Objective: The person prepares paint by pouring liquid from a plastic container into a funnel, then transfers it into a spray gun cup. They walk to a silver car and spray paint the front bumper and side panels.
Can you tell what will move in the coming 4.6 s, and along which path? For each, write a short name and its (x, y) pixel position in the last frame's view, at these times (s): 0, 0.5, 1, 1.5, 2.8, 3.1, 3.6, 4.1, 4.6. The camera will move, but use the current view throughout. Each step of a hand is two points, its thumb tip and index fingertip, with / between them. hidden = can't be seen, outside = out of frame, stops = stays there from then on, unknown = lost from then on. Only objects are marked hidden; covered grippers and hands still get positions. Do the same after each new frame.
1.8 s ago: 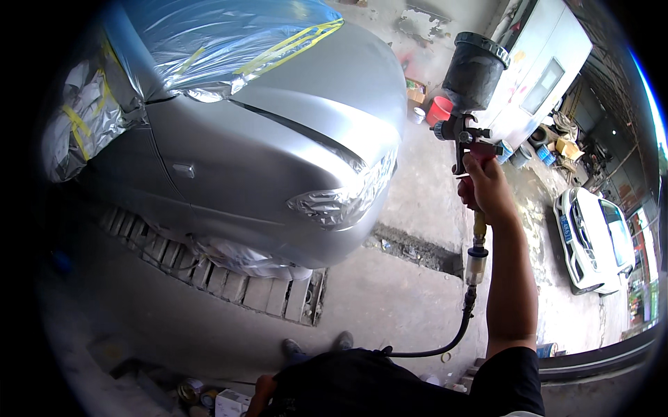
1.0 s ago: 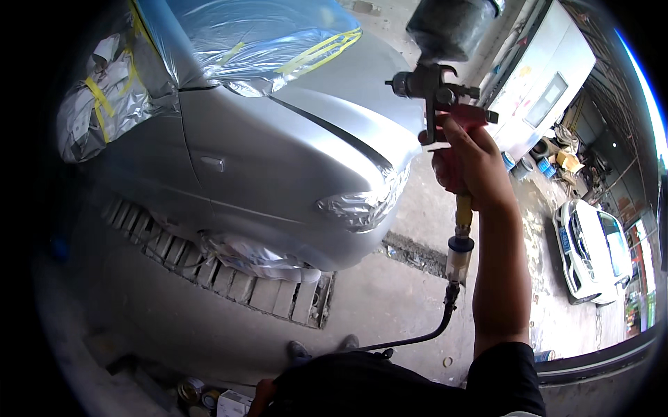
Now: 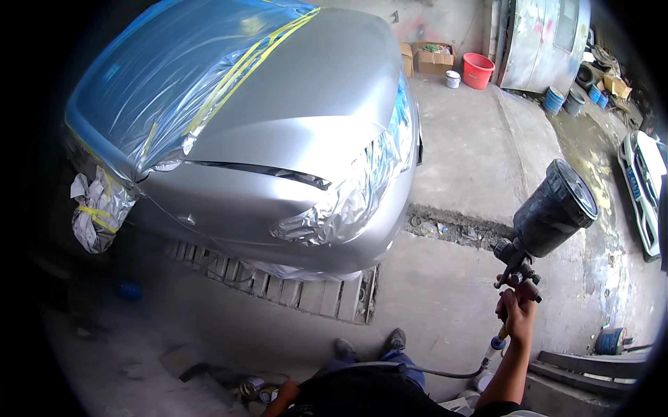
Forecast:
spray gun with black cup: (530, 245) (507, 238) (438, 214) (382, 203) (178, 135) (388, 204) (451, 274) (153, 275) (96, 247)
air hose: (428, 371) (437, 379) (379, 407) outside (329, 408) outside outside (236, 370) (210, 336)
left hand: (300, 388)/(299, 387) (312, 382)/(308, 384) (296, 368)/(292, 368) (280, 361)/(278, 362) (282, 367)/(281, 369) (277, 367)/(276, 368) (274, 366)/(271, 366) (240, 352)/(240, 351) (229, 346)/(227, 345)
right hand: (509, 289)/(505, 278) (493, 290)/(485, 285) (432, 294)/(429, 285) (386, 276)/(390, 282) (195, 183)/(219, 196) (391, 270)/(391, 276) (425, 327)/(434, 321) (183, 327)/(205, 317) (117, 293)/(127, 288)

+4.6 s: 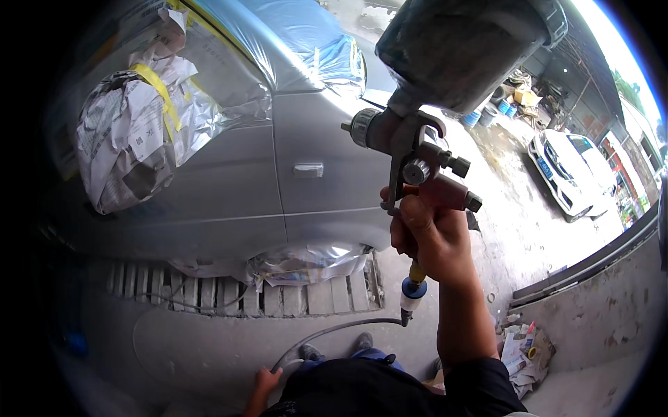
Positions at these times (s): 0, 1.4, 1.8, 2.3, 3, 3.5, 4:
spray gun with black cup: (423, 104) (438, 238) (477, 232) (484, 240) (459, 255) (476, 265) (375, 291)
air hose: (336, 327) (317, 338) (340, 343) (358, 337) (343, 342) (354, 340) (297, 352)
left hand: (281, 370)/(271, 372) (268, 395)/(266, 390) (271, 391)/(259, 396) (289, 387)/(276, 390) (276, 394)/(265, 398) (293, 385)/(283, 387) (240, 399)/(236, 401)
right hand: (411, 201)/(398, 201) (390, 278)/(384, 272) (439, 267)/(435, 266) (454, 266)/(452, 267) (428, 281)/(425, 280) (450, 278)/(449, 276) (347, 312)/(347, 310)

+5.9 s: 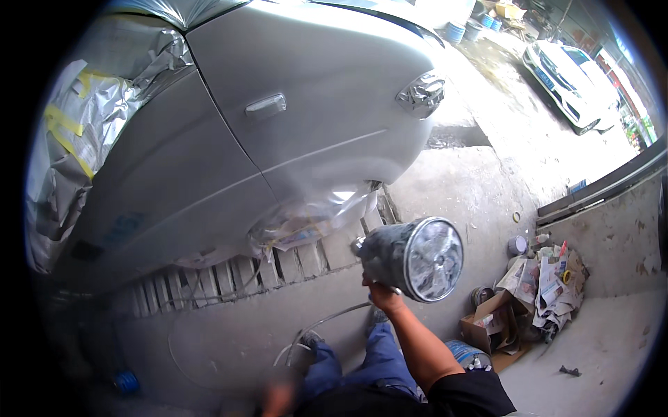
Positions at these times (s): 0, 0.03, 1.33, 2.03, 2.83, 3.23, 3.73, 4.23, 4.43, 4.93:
spray gun with black cup: (395, 256) (386, 259) (451, 219) (416, 232) (317, 309) (392, 249) (274, 253) (376, 260) (305, 268) (357, 261)
air hose: (329, 318) (328, 318) (340, 316) (333, 328) (300, 359) (300, 340) (250, 327) (237, 311) (241, 324) (250, 328)
left hand: (289, 386)/(289, 382) (288, 387)/(288, 383) (301, 385)/(295, 390) (293, 397)/(290, 395) (276, 393)/(276, 390) (270, 377)/(269, 375) (250, 380)/(249, 376) (225, 370)/(225, 366) (227, 372)/(228, 368) (234, 379)/(235, 374)
right hand: (371, 273)/(369, 273) (368, 275)/(367, 275) (420, 243)/(420, 246) (395, 258)/(394, 261) (317, 330)/(315, 321) (352, 295)/(357, 287) (252, 304)/(252, 301) (301, 280)/(302, 275) (265, 303)/(266, 298) (309, 287)/(311, 284)

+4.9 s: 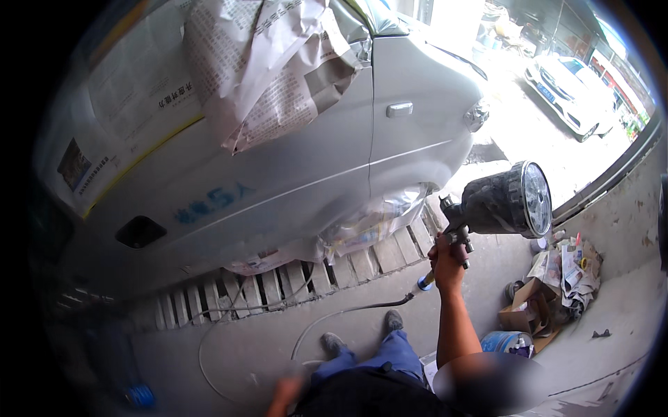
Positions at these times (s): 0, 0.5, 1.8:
spray gun with black cup: (473, 212) (417, 232) (340, 292)
air hose: (344, 311) (333, 330) (335, 338)
left hand: (299, 381)/(299, 376) (299, 382)/(291, 387) (318, 383)/(312, 389)
right hand: (438, 238)/(434, 239) (398, 272)/(398, 270) (365, 295)/(363, 281)

